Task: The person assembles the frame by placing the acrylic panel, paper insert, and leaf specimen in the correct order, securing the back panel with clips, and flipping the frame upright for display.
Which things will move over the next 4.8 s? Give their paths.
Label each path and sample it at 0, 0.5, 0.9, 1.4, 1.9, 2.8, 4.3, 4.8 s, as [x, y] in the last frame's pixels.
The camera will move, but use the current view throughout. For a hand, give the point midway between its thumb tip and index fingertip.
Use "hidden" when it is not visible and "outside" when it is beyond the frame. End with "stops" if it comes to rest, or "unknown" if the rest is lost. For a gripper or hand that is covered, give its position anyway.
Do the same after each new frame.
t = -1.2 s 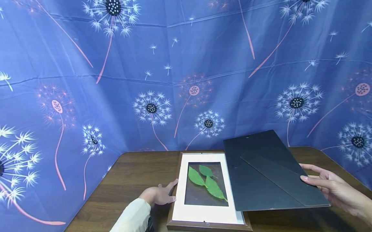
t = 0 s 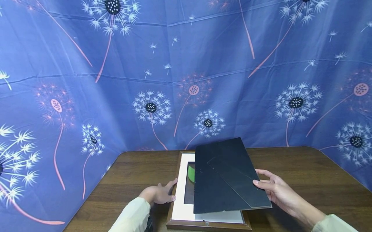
black backing panel with stand: [227, 174] [215, 179] [210, 181] [207, 182] [207, 183] [206, 184] [217, 185] [222, 186]
wooden picture frame: [206, 186] [206, 186] [206, 186] [206, 186] [206, 186] [206, 186] [217, 188] [222, 188]
left hand: [179, 192] [179, 192] [179, 192] [180, 192] [179, 192] [180, 191] [189, 193] [194, 194]
right hand: [259, 177] [245, 181] [239, 182] [234, 184] [236, 190] [233, 189] [247, 190] unknown

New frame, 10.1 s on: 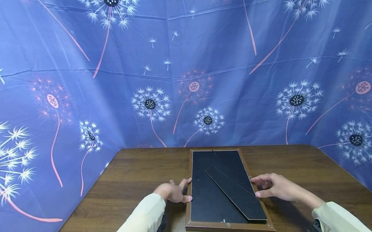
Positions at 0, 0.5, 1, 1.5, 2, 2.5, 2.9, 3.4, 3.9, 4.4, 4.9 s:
right hand: [259, 189] [261, 191] [260, 192] [260, 192] [261, 194] [257, 192] [256, 190] [257, 190] [252, 175] [248, 172] [247, 173]

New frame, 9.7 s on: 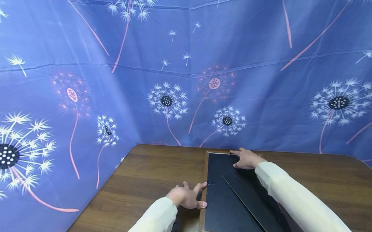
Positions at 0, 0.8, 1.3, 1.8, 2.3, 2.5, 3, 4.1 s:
right hand: [238, 161] [238, 162] [237, 162] [236, 162] [237, 163] [238, 163] [222, 168] [215, 175]

